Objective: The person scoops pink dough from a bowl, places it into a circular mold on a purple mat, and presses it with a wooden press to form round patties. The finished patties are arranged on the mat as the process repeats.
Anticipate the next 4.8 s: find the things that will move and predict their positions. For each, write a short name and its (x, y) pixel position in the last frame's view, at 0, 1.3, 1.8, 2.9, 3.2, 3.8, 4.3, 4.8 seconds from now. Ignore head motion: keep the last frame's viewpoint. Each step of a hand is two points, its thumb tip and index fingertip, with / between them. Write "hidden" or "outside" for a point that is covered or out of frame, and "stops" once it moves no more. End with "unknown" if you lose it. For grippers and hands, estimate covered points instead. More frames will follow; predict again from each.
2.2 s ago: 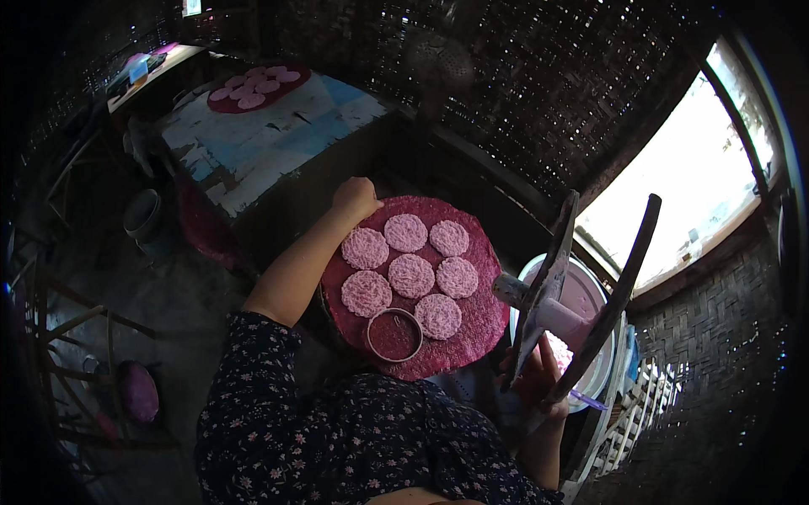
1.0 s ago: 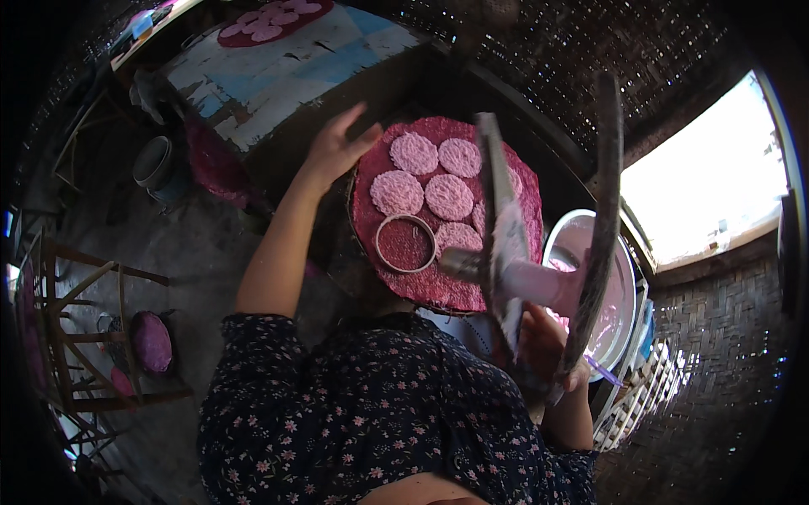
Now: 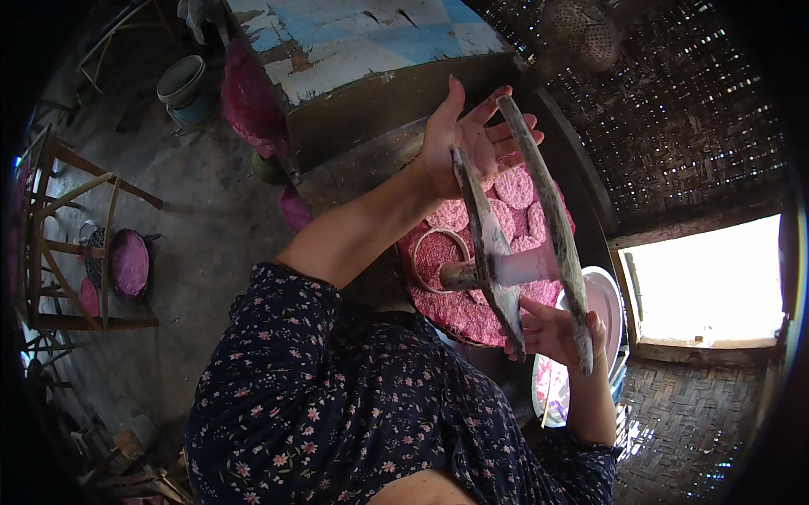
metal ring mold: (440, 260) (440, 260) (440, 260) (503, 272) (523, 311) stops
press barrel with wooden handle: (493, 265) (473, 244) (518, 215) (302, 180) (316, 170) (476, 207) (563, 314) (544, 309)
wooden press plunger: (560, 252) (516, 236) (571, 213) (241, 166) (260, 143) (525, 219) (601, 317) (574, 309)
left hand: (440, 77)/(506, 92) (413, 70)/(452, 87) (489, 112)/(498, 96) (318, 164)/(327, 162) (353, 178)/(334, 162) (504, 240)/(500, 185) (581, 140)/(636, 185) (541, 168)/(579, 192)
right hand: (597, 315)/(516, 298) (551, 319)/(519, 285) (588, 310)/(544, 261) (537, 272)/(540, 270) (551, 316)/(552, 317) (572, 354)/(545, 302) (610, 359)/(550, 361) (593, 348)/(554, 356)

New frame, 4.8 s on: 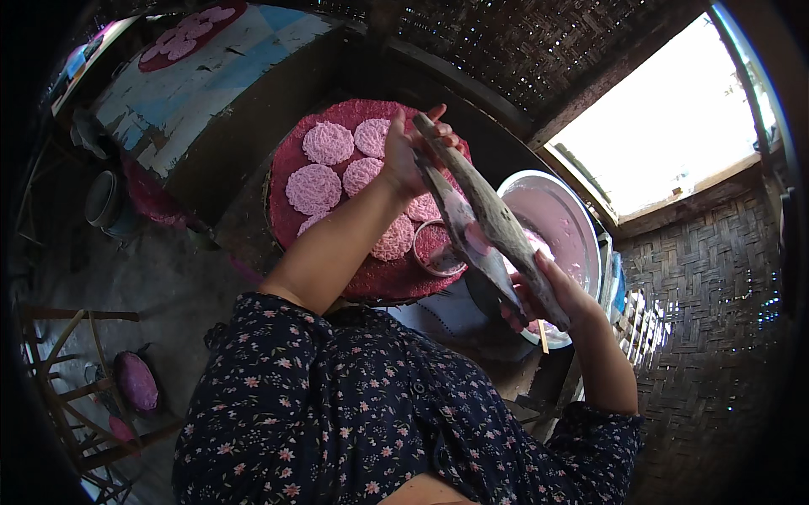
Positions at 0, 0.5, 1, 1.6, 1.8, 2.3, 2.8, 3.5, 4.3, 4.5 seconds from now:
metal ring mold: (441, 249) (441, 249) (441, 249) (441, 249) (441, 249) (441, 249) (441, 249) (440, 247) (236, 175) hidden
press barrel with wooden handle: (465, 236) (470, 219) (457, 228) (475, 223) (530, 251) (549, 291) (550, 305) (487, 338) (436, 330) (444, 336)
wooden press plunger: (497, 221) (492, 208) (477, 218) (498, 215) (559, 243) (570, 296) (572, 312) (500, 340) (443, 328) (453, 335)
left hand: (396, 109)/(442, 108) (403, 99)/(445, 98) (383, 100)/(431, 106) (366, 69)/(459, 81) (469, 222)/(457, 176) (435, 264)/(440, 205) (437, 277)/(452, 223) (425, 289)/(462, 209) (238, 185)/(224, 160) (269, 237)/(241, 221)
right hand: (540, 249)/(508, 277) (536, 239)/(519, 271) (518, 253)/(504, 287) (545, 283)/(512, 290) (541, 344)/(519, 316) (537, 374)/(527, 343) (538, 385)/(530, 356) (482, 398)/(502, 376) (441, 369)/(465, 353) (468, 324)/(483, 305)

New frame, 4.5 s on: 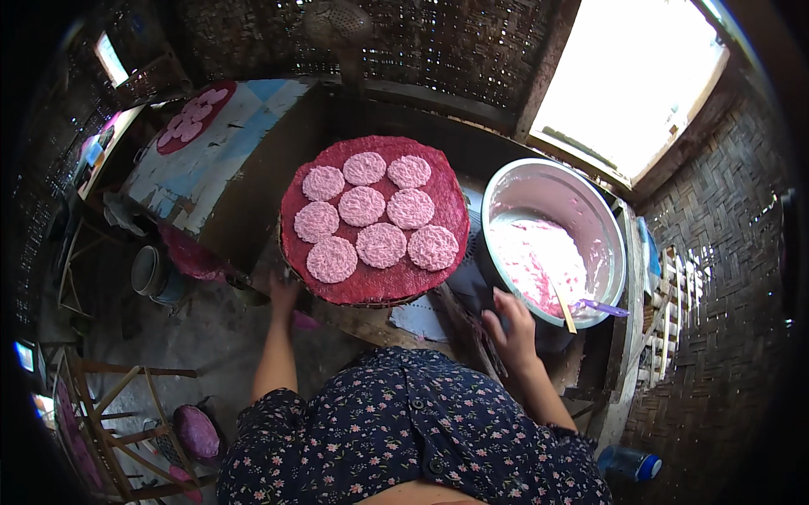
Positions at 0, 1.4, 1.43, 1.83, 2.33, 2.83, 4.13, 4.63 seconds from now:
dark pink round mat with patties: (373, 220) (351, 184) (342, 175) (255, 116) (242, 109) stops
purple round mat: (192, 254) (192, 254) (192, 254) (192, 254) (192, 254) (188, 240) (204, 234) (172, 237)
left hand: (300, 274)/(274, 265) (285, 148)/(277, 126) (276, 141)/(268, 120) (207, 107)/(199, 95) (172, 105)/(163, 103) (153, 225)/(156, 232) (187, 238)/(188, 244) (141, 246)/(147, 242)
right hand: (487, 315)/(498, 293) (451, 157)/(435, 129) (442, 147)/(427, 119) (316, 81)/(309, 69) (320, 90)/(314, 73) (336, 138)/(329, 113) (330, 241)/(327, 210) (260, 248)/(252, 215)

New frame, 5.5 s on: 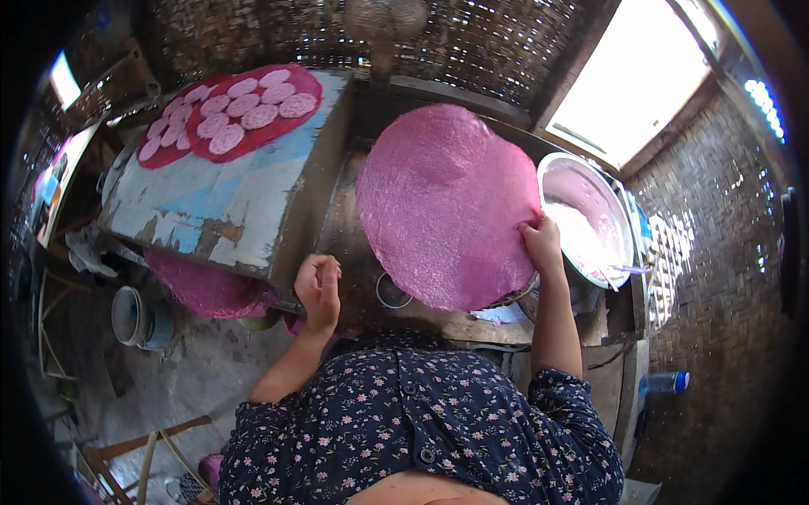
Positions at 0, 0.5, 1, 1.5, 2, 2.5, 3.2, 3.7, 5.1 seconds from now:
metal ring mold: (394, 290) (383, 291) (354, 233) (496, 263) (503, 266) stops
press barrel with wooden handle: hidden (533, 308) (526, 301) (544, 305) (600, 250) (591, 268) (602, 185) (498, 190) (595, 205)
wooden press plunger: hidden (539, 305) (532, 298) (550, 301) (616, 253) (664, 273) (660, 202) (557, 198) (599, 242)
purple round mat: (449, 207) (461, 228) stops
flat wooden spatula: (608, 279) (608, 279) (608, 279) (608, 279) (608, 279) hidden hidden (603, 242) (634, 227)
left hand: (333, 262)/(334, 262) (383, 315)/(381, 301) (367, 269)/(360, 266) (482, 286)/(491, 273) (578, 262)/(579, 245) (566, 270)/(561, 258) (604, 182)/(594, 157) (542, 189)/(525, 164) (584, 220)/(582, 194)
right hand: (516, 224)/(522, 209) (522, 242)/(544, 215) (526, 325)/(548, 304) (549, 336)/(559, 317) (612, 277)/(587, 269) (627, 278)/(640, 252) (594, 246)/(602, 231) (604, 252)/(602, 254) (647, 246)/(635, 239)

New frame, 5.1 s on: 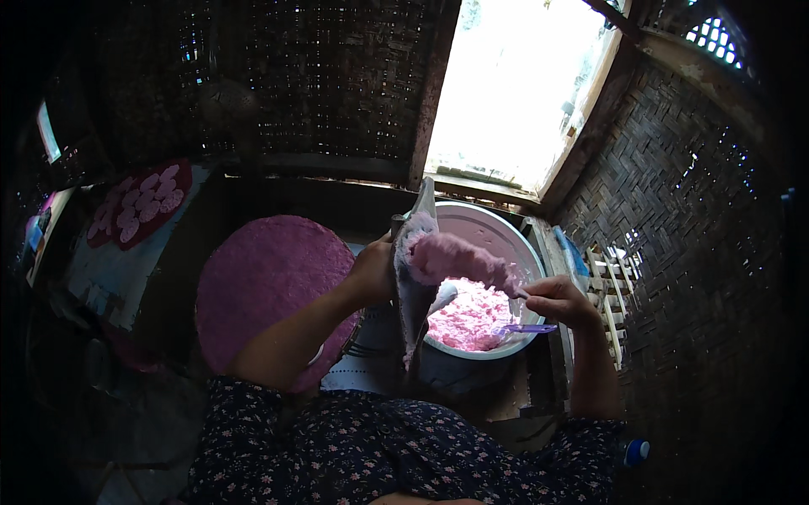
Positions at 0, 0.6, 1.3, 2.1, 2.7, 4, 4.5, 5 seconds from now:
press barrel with wooden handle: (412, 263) (420, 254) (438, 272) (379, 250) (389, 261) (419, 254) (407, 231) (406, 238)
wooden press plunger: (423, 309) (404, 335) (400, 332) (394, 323) (392, 333) (439, 325) (426, 312) (419, 319)
flat wooden spatula: (493, 278) (504, 248) (511, 259) (492, 261) (488, 260) (423, 210) (471, 257) (467, 259)
left hand: (419, 280)/(419, 249) (407, 260)/(402, 251) (438, 276)/(429, 261) (383, 258)/(383, 244) (391, 274)/(389, 255) (416, 243)/(420, 227) (412, 242)/(409, 227) (406, 246)/(404, 234)
right hand: (529, 298)/(517, 290) (524, 260)/(525, 246) (493, 275)/(501, 261) (516, 277)/(528, 261) (496, 273)/(496, 261) (465, 269)/(462, 258) (483, 276)/(493, 268) (476, 285)/(484, 273)

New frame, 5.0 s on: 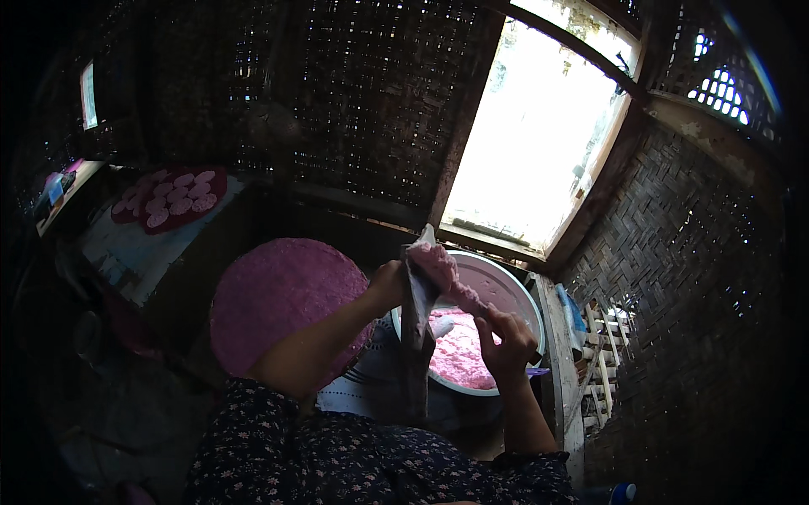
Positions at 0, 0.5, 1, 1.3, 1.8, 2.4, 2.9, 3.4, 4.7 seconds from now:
press barrel with wooden handle: (420, 278) (398, 269) (384, 261) (385, 258) (307, 235) (78, 231) (139, 236) (275, 305) (379, 341)
wooden press plunger: (422, 353) (408, 344) (414, 337) (417, 337) (373, 312) (388, 314) (413, 321) (334, 307) (414, 273)
left hand: (418, 285)/(418, 274) (410, 280)/(420, 261) (388, 254)/(411, 248) (401, 254)/(410, 248) (334, 261)/(341, 257) (86, 220)/(90, 205) (149, 265)/(149, 237) (287, 338)/(286, 303) (247, 249)/(265, 154)
right hand: (479, 322)/(488, 312) (482, 324)/(491, 314) (471, 327)/(477, 318) (467, 330)/(476, 321) (490, 347)/(501, 331) (435, 317)/(347, 342) (471, 319)/(386, 312) (324, 357)/(343, 249) (452, 297)/(379, 372)

